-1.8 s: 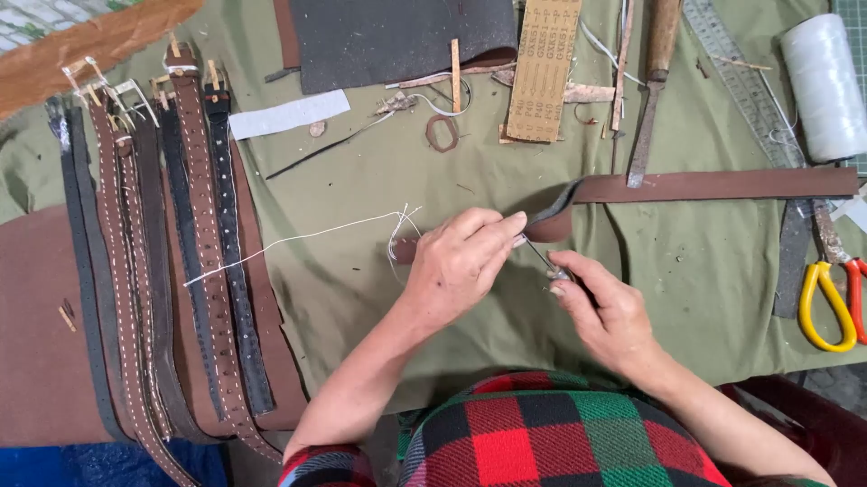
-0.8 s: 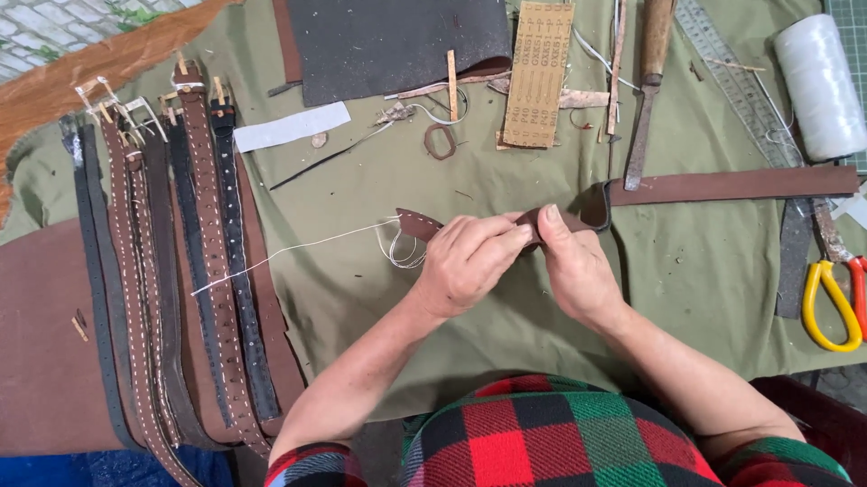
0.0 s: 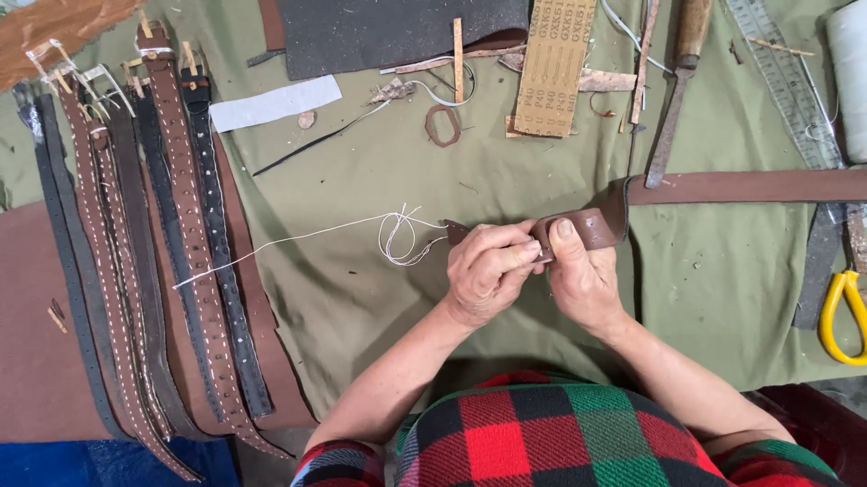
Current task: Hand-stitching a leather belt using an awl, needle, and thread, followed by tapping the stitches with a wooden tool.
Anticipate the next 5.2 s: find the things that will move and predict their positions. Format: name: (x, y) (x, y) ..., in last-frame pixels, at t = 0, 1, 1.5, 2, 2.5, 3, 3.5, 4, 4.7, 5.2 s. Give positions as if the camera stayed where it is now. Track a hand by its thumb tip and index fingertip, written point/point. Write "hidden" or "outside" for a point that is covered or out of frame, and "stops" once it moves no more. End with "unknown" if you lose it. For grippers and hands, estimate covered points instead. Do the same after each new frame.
brown leather belt strap: (620, 199) (604, 203) (617, 208) (623, 212) (620, 208) (615, 206) (600, 218) stops
wooden-handled awl: (546, 256) (541, 265) (556, 268) (559, 298) (558, 298) (555, 300) (561, 311) (559, 314) (558, 309) (553, 314)
white stitching thread: (389, 216) (389, 216) (389, 216) (389, 216) (390, 221) (390, 220) (372, 264) stops
left hand: (536, 259)/(541, 246) (520, 247)/(510, 234) (510, 252)/(509, 247) (523, 270)/(518, 252) (515, 277)/(510, 248) (490, 249)/(499, 255) (496, 265)/(496, 267) (502, 258)/(504, 258) (499, 261)/(501, 262) (502, 262)/(497, 261)
right hand: (557, 220)/(530, 254) (541, 280)/(528, 268) (550, 285)/(566, 253) (571, 275)/(544, 308) (575, 282)/(547, 305) (568, 283)/(547, 313) (568, 281)/(542, 324) (567, 288)/(541, 326) (569, 284)/(539, 320) (565, 289)/(546, 329)

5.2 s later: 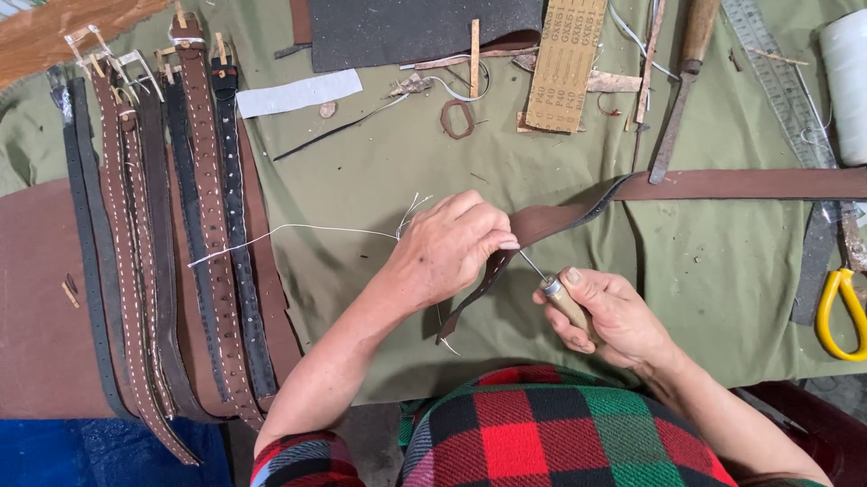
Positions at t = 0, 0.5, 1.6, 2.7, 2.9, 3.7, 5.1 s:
brown leather belt strap: (607, 192) (604, 189) (623, 193) (583, 189) (588, 187) (613, 187) (579, 186)
wooden-handled awl: (557, 294) (557, 288) (551, 278) (562, 272) (563, 274) (579, 210) (569, 216)
left hand: (511, 235)/(506, 236) (508, 224)/(516, 229) (506, 228)/(510, 221) (505, 230)/(522, 208) (499, 228)/(529, 207) (521, 209)/(515, 162) (528, 223)/(518, 176)
right hand: (568, 269)/(550, 308) (568, 263)/(541, 298) (567, 257)/(543, 299) (551, 287)/(552, 258) (552, 289)/(559, 260) (549, 212)/(576, 194) (557, 203)/(561, 200)

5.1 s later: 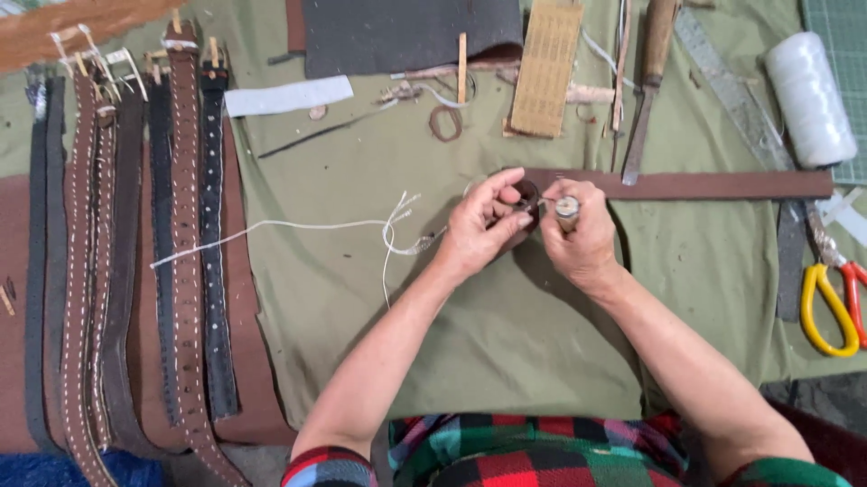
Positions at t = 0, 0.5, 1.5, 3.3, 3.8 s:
brown leather belt strap: (576, 180) (565, 183) (564, 183) (551, 174) (545, 170)
wooden-handled awl: (568, 210) (583, 211) (609, 195) (841, 140) (687, 64)
white stitching thread: (383, 225) (393, 228) (396, 225) (472, 212) (467, 202)
wooden-handled chisel: (650, 85) (650, 85) (650, 85) (650, 85) (678, 38)
left hand: (526, 219)/(515, 173) (537, 222)/(520, 171) (534, 225)/(528, 190) (452, 203)/(462, 198) (453, 196)/(462, 191)
right hand: (554, 199)/(559, 192) (551, 212)/(568, 203) (574, 206)/(588, 191) (797, 154)/(825, 114) (678, 78)/(681, 44)

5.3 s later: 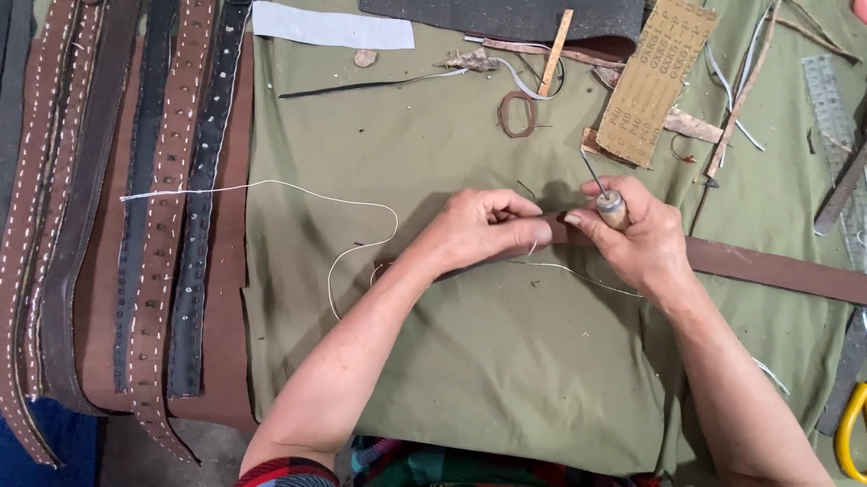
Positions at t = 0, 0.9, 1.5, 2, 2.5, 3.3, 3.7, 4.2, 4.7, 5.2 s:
brown leather belt strap: (576, 227) (584, 227) (609, 222) (607, 208) (608, 205) (623, 209) (632, 212) (638, 215) (648, 218) (667, 214)
wooden-handled awl: (611, 206) (581, 238) (576, 266) (607, 271) (711, 247) (586, 264) hidden hidden hidden hidden
white stitching thread: (531, 250) (520, 246) (528, 227) (527, 222) (539, 224) (543, 236) (564, 260) (572, 275) (586, 292) (597, 296)
left hand: (545, 229)/(541, 217) (520, 224)/(527, 213) (519, 202)/(524, 199) (516, 195)/(523, 197) (523, 197)/(533, 198) (533, 206)/(539, 200) (559, 234)/(566, 227) (565, 251)/(574, 246) (577, 266)/(587, 258) (577, 270)/(586, 263)
right hand: (573, 219)/(591, 192) (585, 257)/(579, 223) (575, 276)/(568, 261) (619, 287)/(602, 279) (725, 249)/(717, 227) (590, 275)/(581, 265) (589, 270)/(583, 260) (587, 275)/(581, 265) (590, 276)/(579, 274) (626, 297)/(600, 253)

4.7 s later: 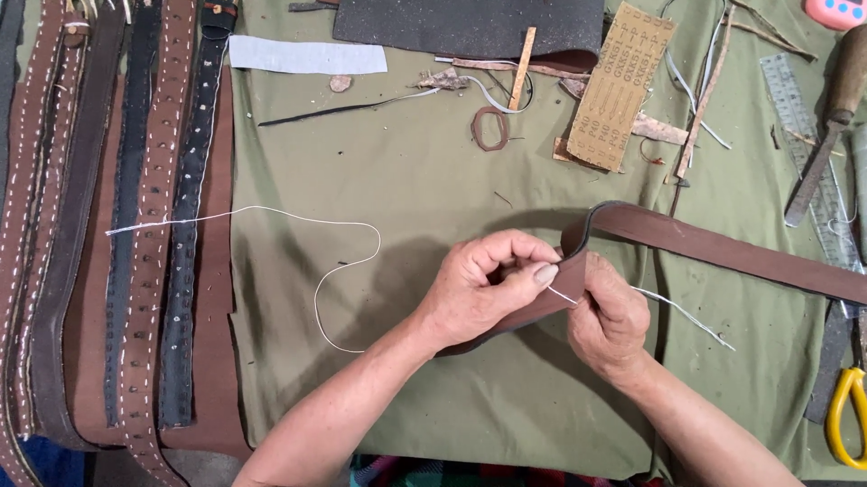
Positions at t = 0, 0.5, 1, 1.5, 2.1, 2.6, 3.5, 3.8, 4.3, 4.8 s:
brown leather belt strap: (610, 219) (628, 215) (654, 225) (663, 225) (625, 217) stops
white stitching thread: (561, 294) (570, 297) (568, 297) (568, 298) (576, 304) (584, 310) (594, 314) (390, 239) stops
left hand: (547, 269)/(557, 261) (549, 273)/(557, 265) (549, 272)/(556, 264) (548, 273)/(555, 263) (558, 284)/(564, 274) (573, 288)/(580, 282) (585, 291)/(594, 263) (595, 311)/(601, 277) (590, 302)/(595, 275) (591, 302)/(594, 274)
right hand: (566, 278)/(556, 277) (596, 296)/(567, 256) (606, 295)/(606, 269) (592, 294)/(596, 277) (603, 278)/(598, 270) (608, 276)/(616, 292) (615, 277)/(619, 289) (616, 278)/(618, 291) (607, 274)/(616, 293) (610, 274)/(615, 300)

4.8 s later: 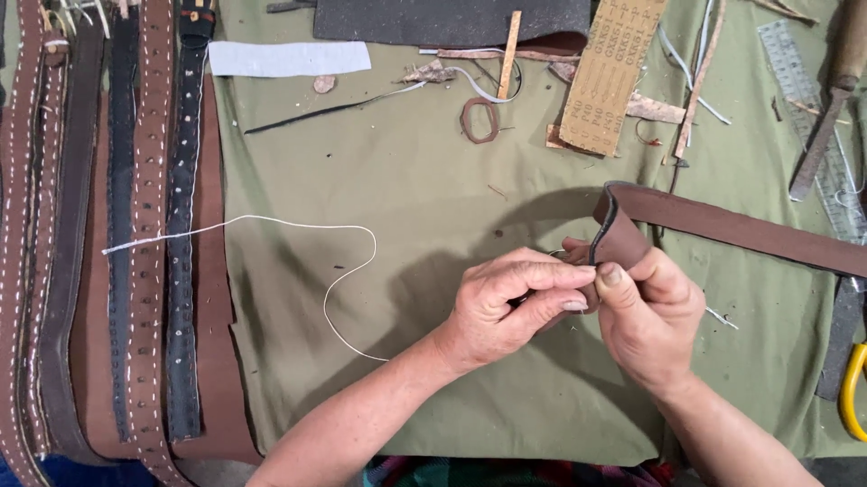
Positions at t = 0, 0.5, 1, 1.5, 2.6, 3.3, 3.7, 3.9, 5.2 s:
brown leather belt strap: (619, 202) (650, 209) (635, 209) (637, 205) (636, 205) (645, 205) (653, 207) (650, 204) (644, 178)
white stitching thread: (374, 243) (379, 245) (380, 248) (382, 247) (385, 247) (387, 251) (386, 252) (387, 249) (388, 229)
left hand: (585, 298)/(586, 269) (576, 302)/(577, 274) (579, 311)/(583, 288) (562, 310)/(565, 291) (561, 302)/(563, 283) (593, 320)/(596, 296) (601, 325)/(584, 311) (598, 325)/(583, 309) (610, 279)/(594, 279)
right hand: (604, 267)/(611, 293) (625, 291)/(649, 285) (703, 258)/(722, 240) (741, 218)/(715, 260) (683, 302)/(661, 304) (637, 289)/(574, 267) (619, 274)/(579, 276) (617, 268)/(574, 272) (632, 225)/(594, 245)

